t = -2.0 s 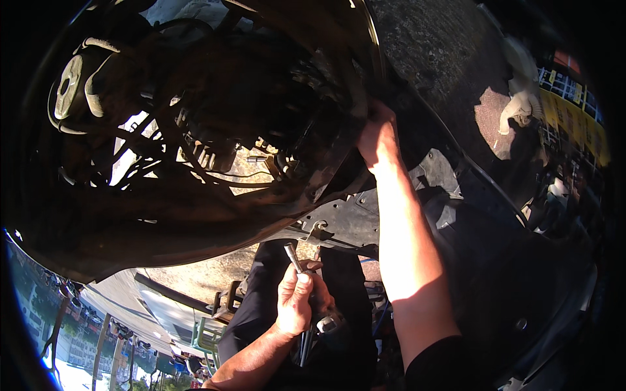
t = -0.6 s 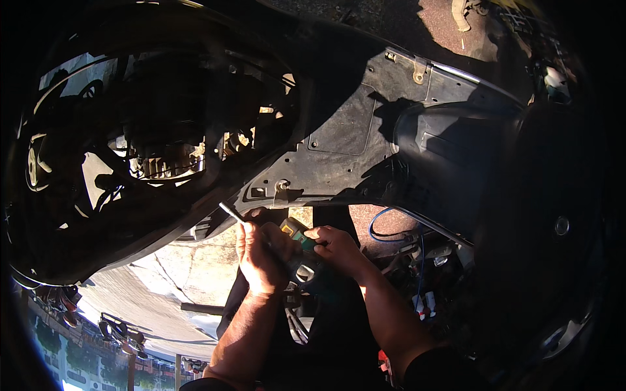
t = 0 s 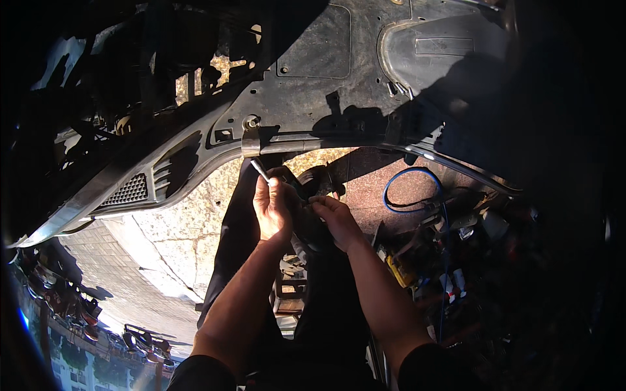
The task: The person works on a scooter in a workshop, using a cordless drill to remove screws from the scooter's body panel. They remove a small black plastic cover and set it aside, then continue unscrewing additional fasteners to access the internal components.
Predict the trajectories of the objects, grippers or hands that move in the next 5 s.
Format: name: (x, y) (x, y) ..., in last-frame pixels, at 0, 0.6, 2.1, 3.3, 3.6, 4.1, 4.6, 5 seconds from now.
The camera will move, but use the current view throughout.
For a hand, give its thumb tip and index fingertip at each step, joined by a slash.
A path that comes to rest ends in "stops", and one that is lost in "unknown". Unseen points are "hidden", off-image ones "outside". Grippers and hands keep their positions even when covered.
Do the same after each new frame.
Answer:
green cordless impact drill: (305, 217) (288, 195) (275, 193) stops
metal socket extension bit: (261, 172) (290, 148) (276, 166) stops
dark-handled screwdriver: hidden (332, 181) outside outside outside (277, 8) (294, 16) (317, 21)
left hand: (272, 175)/(286, 185) (293, 150)/(295, 153) (221, 89)/(247, 82) (219, 47)/(225, 48) (214, 47)/(220, 46) (236, 49)/(240, 42) (223, 66)/(243, 63) (227, 71)/(253, 69)
right hand: (314, 203)/(308, 201) (330, 192)/(337, 186) (114, 23)/(123, 13) outside (224, 2)/(233, 1) (261, 12)/(260, 12) (280, 23)/(277, 21) (297, 27)/(292, 26)

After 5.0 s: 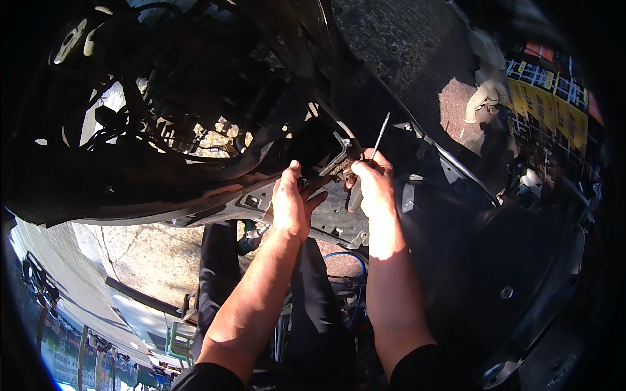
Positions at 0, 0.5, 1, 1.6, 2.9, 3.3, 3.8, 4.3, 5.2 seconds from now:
dark-handled screwdriver: (369, 168) (386, 204) (382, 240) (385, 243) (374, 247) (371, 246) (371, 246) (369, 243) (363, 241)
black square cover with hose: (319, 147) (336, 196) (348, 223) (353, 240) (346, 243) (343, 240) (346, 235) (337, 233) (330, 225)
left hand: (292, 165)/(303, 164) (288, 198)/(310, 190) (300, 205)/(318, 204) (319, 206)/(323, 203) (300, 214)/(312, 213) (303, 220)/(309, 214) (310, 243)/(312, 209) (313, 260)/(307, 203) (320, 255)/(300, 194)
right hand: (354, 161)/(352, 158) (371, 206)/(368, 198) (372, 231)/(368, 224) (371, 243)/(373, 231) (368, 240)/(367, 228) (366, 238)/(364, 225) (366, 237)/(360, 224) (360, 234)/(358, 228) (361, 239)/(354, 222)

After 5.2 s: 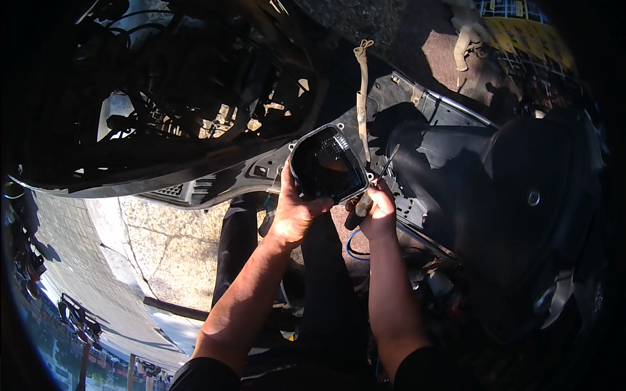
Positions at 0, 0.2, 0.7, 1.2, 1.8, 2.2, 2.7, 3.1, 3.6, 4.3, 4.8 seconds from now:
green cordless impact drill: (267, 217) (267, 217) (267, 217) (267, 217) (267, 217) (267, 217) (267, 217) (267, 217) (267, 217) (270, 224) (280, 255)
dark-handled screwdriver: (374, 189) (374, 192) (400, 168) (396, 153) (308, 87) (313, 104) (320, 125) (324, 142) (351, 207) (325, 230) hidden
black square cover with hose: (329, 165) (339, 166) (367, 129) (408, 108) stops
left hand: (331, 205)/(300, 152) (330, 206)/(308, 153) (332, 169)/(314, 146) (289, 186)/(282, 173) (280, 204)/(277, 194) (278, 219)/(275, 210) (276, 219)/(274, 211) (269, 216)/(269, 208) (253, 220)/(255, 214) (294, 188)/(291, 187) (283, 202)/(286, 214)
right hand: (372, 186)/(361, 172) (375, 189)/(365, 176) (392, 165)/(392, 158) (392, 138)/(391, 138) (290, 89)/(291, 84) (295, 68)/(290, 66) (311, 65)/(301, 64) (312, 139)/(313, 132) (340, 215)/(342, 210) (320, 239)/(324, 235) (300, 256)/(307, 234)

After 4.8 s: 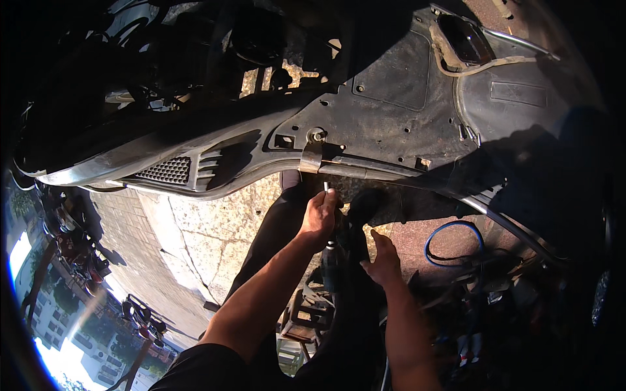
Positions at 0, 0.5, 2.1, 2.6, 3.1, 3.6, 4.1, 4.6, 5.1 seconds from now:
green cordless impact drill: (333, 260) (413, 214) (369, 27) (365, 18) (360, 2) (369, 9) (361, 12) (353, 17) (359, 13)
metal socket extension bit: (327, 190) (318, 70) hidden hidden (272, 7) (284, 7) (288, 13) (287, 18) (286, 20)
left hand: (332, 189)/(338, 205) (339, 73)/(349, 79) (309, 21)/(310, 26) (297, 20)/(295, 28) (292, 11)/(299, 20) (305, 16)/(308, 23) (307, 25)/(320, 29) (308, 32)/(320, 38) (309, 33)/(315, 44)
right hand: (363, 262)/(372, 234) (381, 211)/(385, 206) (349, 49)/(355, 64) (348, 46)/(351, 59) (343, 38)/(344, 47) (352, 47)/(352, 55) (344, 50)/(348, 57) (337, 59)/(340, 66) (341, 52)/(345, 59)

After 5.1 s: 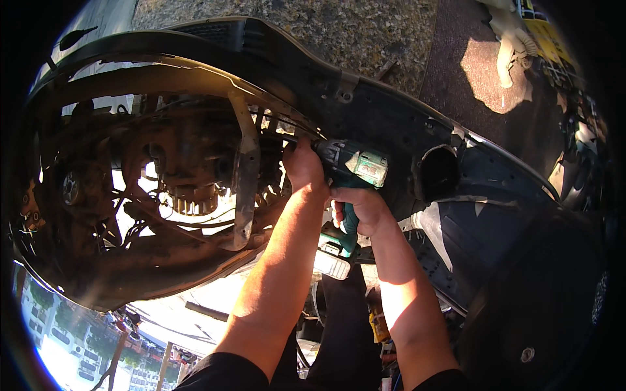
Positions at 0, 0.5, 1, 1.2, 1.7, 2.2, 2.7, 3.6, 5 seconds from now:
green cordless impact drill: (354, 182) (358, 180) (366, 192) (371, 186) (380, 224) (373, 242) (347, 255) stops
metal socket extension bit: (286, 138) (289, 138) (304, 144) (305, 141) (334, 169) (380, 174) (377, 173) (372, 171) (372, 171)
left hand: (303, 137)/(307, 137) (306, 137)/(302, 131) (322, 147)/(307, 138) (323, 144)/(300, 133) (356, 184)/(329, 166) (367, 220)/(364, 196) (308, 247)/(294, 227) (304, 278)/(296, 261) (300, 277)/(295, 261)
right hand: (330, 191)/(332, 195) (338, 190)/(336, 196) (347, 201)/(343, 201) (354, 193)/(349, 196) (366, 237)/(357, 237) (338, 263)/(336, 267) (279, 141)/(276, 131) (267, 119)/(265, 123) (341, 174)/(339, 165)

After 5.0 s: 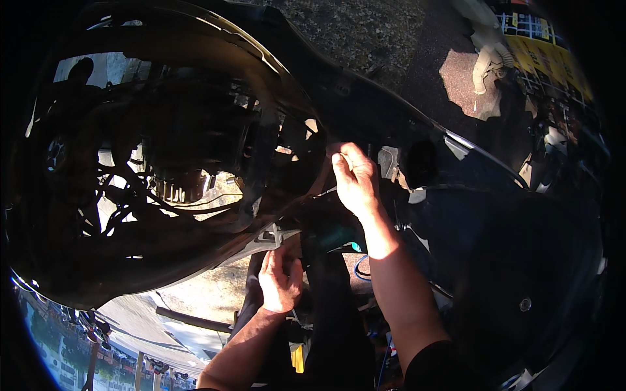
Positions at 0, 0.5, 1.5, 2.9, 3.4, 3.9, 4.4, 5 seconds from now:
green cordless impact drill: (347, 244) (347, 244) (347, 244) (355, 234) (348, 252) (273, 315) (240, 279) (257, 281)
metal socket extension bit: (366, 158) (366, 158) (366, 158) (370, 166) (359, 183) (214, 279) (197, 215) hidden
left hand: (295, 264)/(289, 248) (300, 264)/(292, 248) (303, 264)/(294, 248) (296, 265)/(290, 250) (286, 286)/(281, 272) (224, 276)/(233, 272) (205, 221)/(206, 219) (212, 189)/(209, 183)
right hand: (335, 161)/(333, 153) (275, 115)/(273, 111) (291, 121)/(290, 107) (364, 245)/(363, 243) (337, 237)/(335, 240) (274, 317)/(277, 312) (250, 289)/(251, 287) (252, 294)/(253, 290)

